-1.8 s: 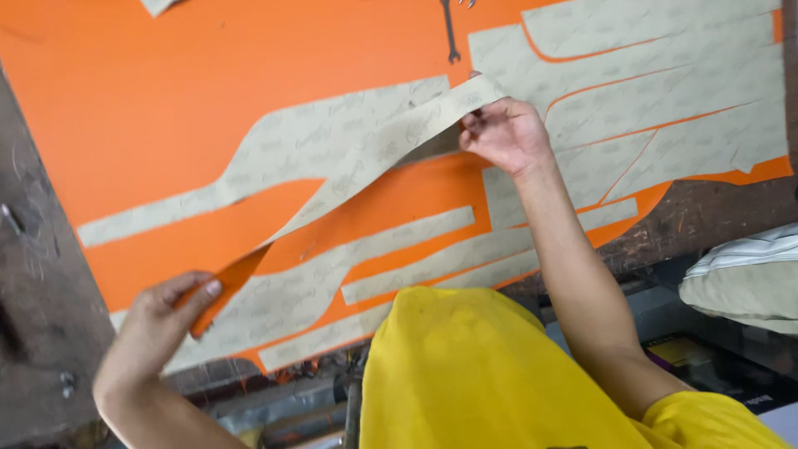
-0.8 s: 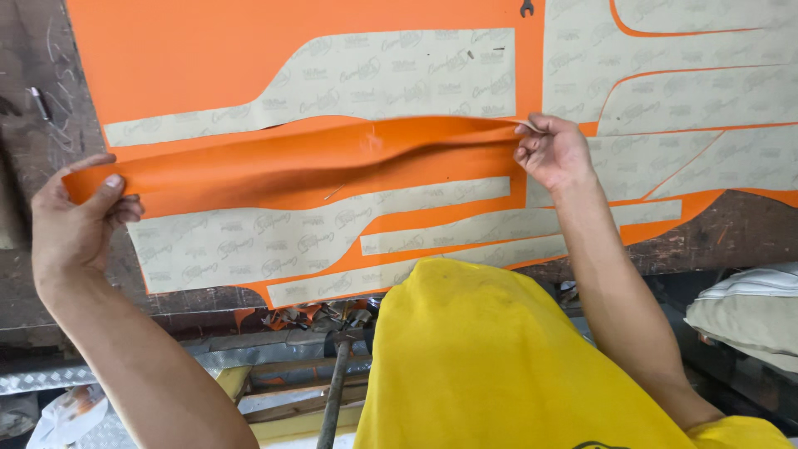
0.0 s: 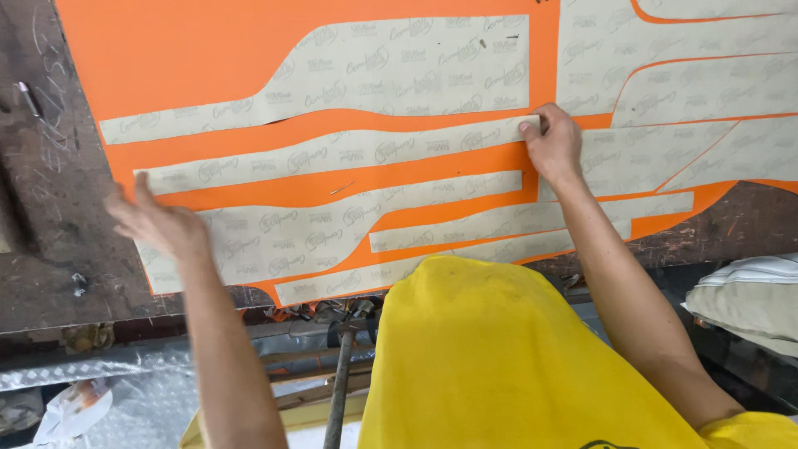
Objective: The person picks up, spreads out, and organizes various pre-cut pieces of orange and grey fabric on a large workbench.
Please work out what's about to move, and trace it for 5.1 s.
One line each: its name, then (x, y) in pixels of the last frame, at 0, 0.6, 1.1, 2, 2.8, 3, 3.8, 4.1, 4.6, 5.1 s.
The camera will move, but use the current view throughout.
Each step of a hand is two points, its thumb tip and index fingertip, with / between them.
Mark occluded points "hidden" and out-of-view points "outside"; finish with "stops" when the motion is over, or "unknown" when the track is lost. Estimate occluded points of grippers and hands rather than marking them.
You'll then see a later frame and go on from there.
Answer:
long narrow wavy fabric strip: (337, 151) (338, 135) (339, 135) (329, 141) (331, 141) (330, 139) (328, 136) (321, 135) stops
left hand: (169, 211)/(152, 172) (259, 161)/(193, 157) (281, 154)/(231, 124) (276, 150)/(231, 124) (249, 153)/(219, 129) (254, 149)/(223, 125) (301, 154)/(271, 120) (302, 151)/(272, 118) (285, 149)/(249, 116) (287, 150)/(252, 117)
right hand: (524, 123)/(532, 124) (529, 116)/(539, 122) (528, 121)/(538, 121) (514, 101)/(532, 83) (498, 132)/(511, 111) (500, 133)/(512, 112) (503, 127)/(523, 103) (507, 120)/(526, 100) (525, 107)/(540, 99) (514, 113)/(532, 94)

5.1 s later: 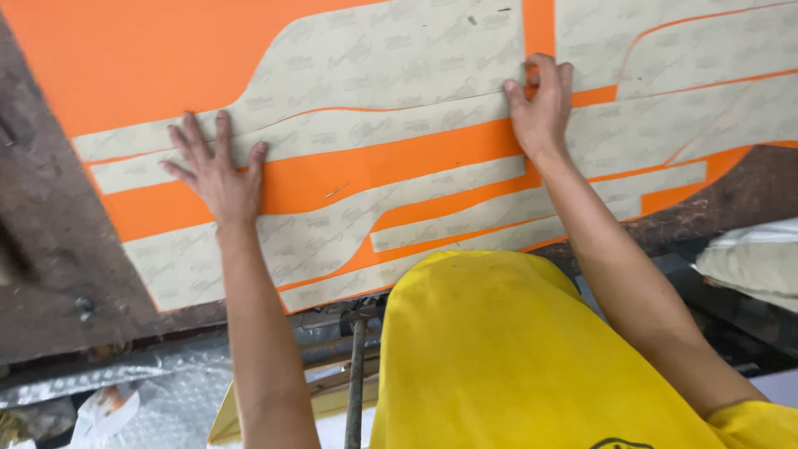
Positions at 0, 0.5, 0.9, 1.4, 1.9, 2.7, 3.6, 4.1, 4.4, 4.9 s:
long narrow wavy fabric strip: (299, 131) (310, 128) (304, 127) (300, 134) (312, 122) (309, 122) (306, 103) (379, 33) outside outside
left hand: (268, 146)/(226, 113) (219, 147)/(169, 125) (215, 151)/(166, 129) (221, 163)/(175, 140) (314, 132)/(281, 94) (291, 125)/(258, 92) (343, 109)/(268, 98) (359, 16)/outside unknown
right hand: (511, 86)/(531, 62) (499, 105)/(520, 74) (500, 108)/(520, 77) (546, 101)/(557, 81) (516, 105)/(534, 81) (526, 96)/(536, 77) (520, 110)/(525, 94) (496, 68)/(498, 43) (491, 66)/(493, 39) (524, 19)/outside

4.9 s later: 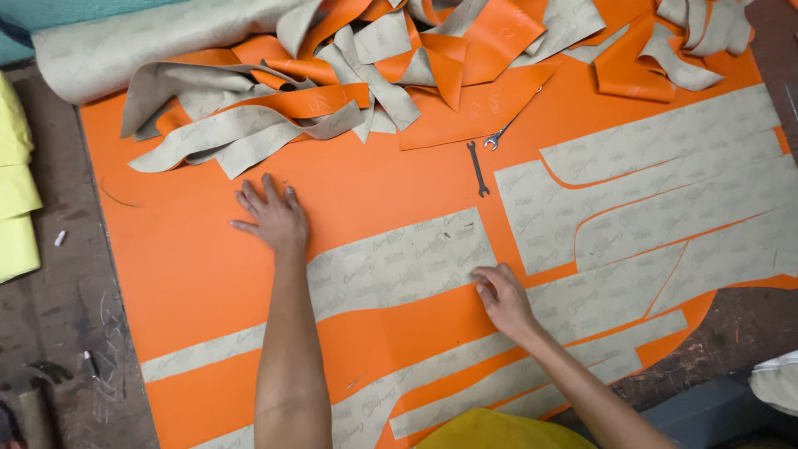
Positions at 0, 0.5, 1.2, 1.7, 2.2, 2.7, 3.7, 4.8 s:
fabric strip with wide flared end: (380, 90) (380, 90) (436, 169) (470, 225) (422, 314) (332, 301) (238, 118) (238, 118)
wide curved fabric piece: (256, 150) (256, 150) (256, 150) (256, 150) (256, 150) (256, 150) (256, 150) (290, 271)
angular fabric offcut with curled end: (468, 115) (468, 115) (468, 115) (468, 115) (468, 115) (468, 115) (432, 153) (391, 183)
left hand: (291, 190)/(268, 178) (284, 191)/(260, 179) (280, 195)/(258, 183) (283, 203)/(262, 189) (415, 238)/(407, 208) (204, 290)/(186, 263) (248, 217)/(224, 196) (225, 250)/(247, 237)
right hand: (479, 285)/(475, 272) (394, 132)/(403, 100) (489, 261)/(485, 246) (518, 344)/(508, 330) outside/(414, 429) (563, 365)/(541, 337) (440, 140)/(444, 125) (314, 306)/(306, 292)

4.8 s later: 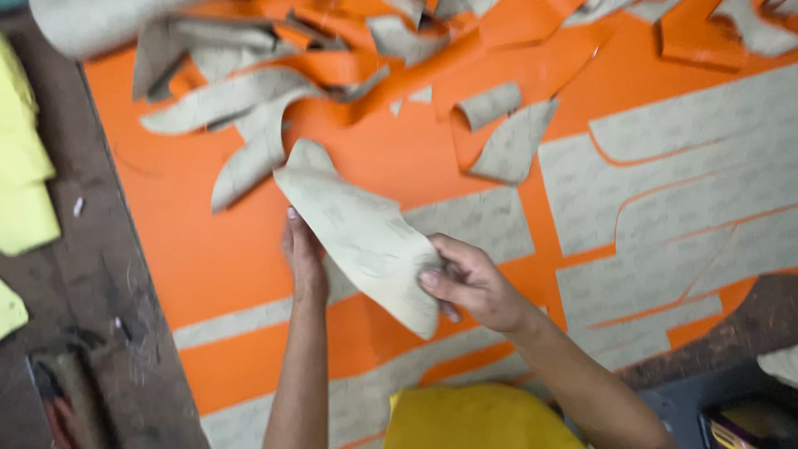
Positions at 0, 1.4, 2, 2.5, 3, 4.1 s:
wide curved fabric piece: (362, 237) (191, 31) stops
angular fabric offcut with curled end: (505, 137) (480, 41) outside (440, 41) stops
broad fabric piece with long thin tail: hidden hidden hidden hidden outside (262, 69)
left hand: (292, 217)/(305, 201) (308, 109)/(276, 80) (299, 78)/(245, 51) (290, 90)/(243, 63) (390, 66)/(309, 14) (323, 113)/(279, 80)
right hand: (420, 279)/(404, 264) (439, 90)/(433, 55) outside unknown

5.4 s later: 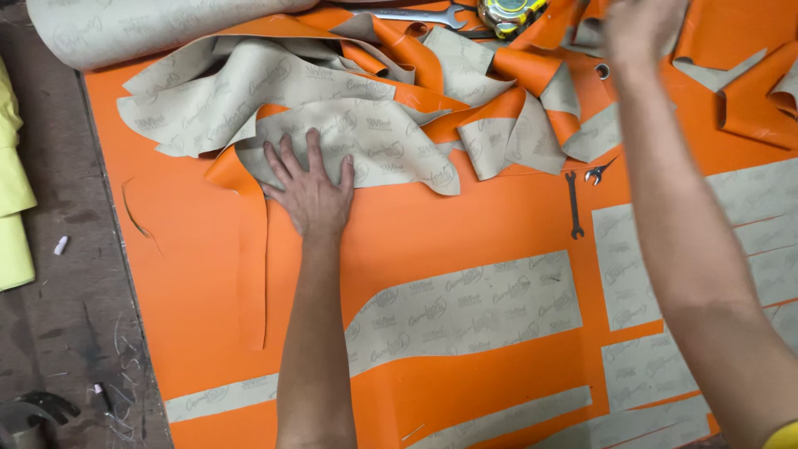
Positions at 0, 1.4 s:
right hand: (613, 13)/(623, 5) (630, 23)/(646, 4)

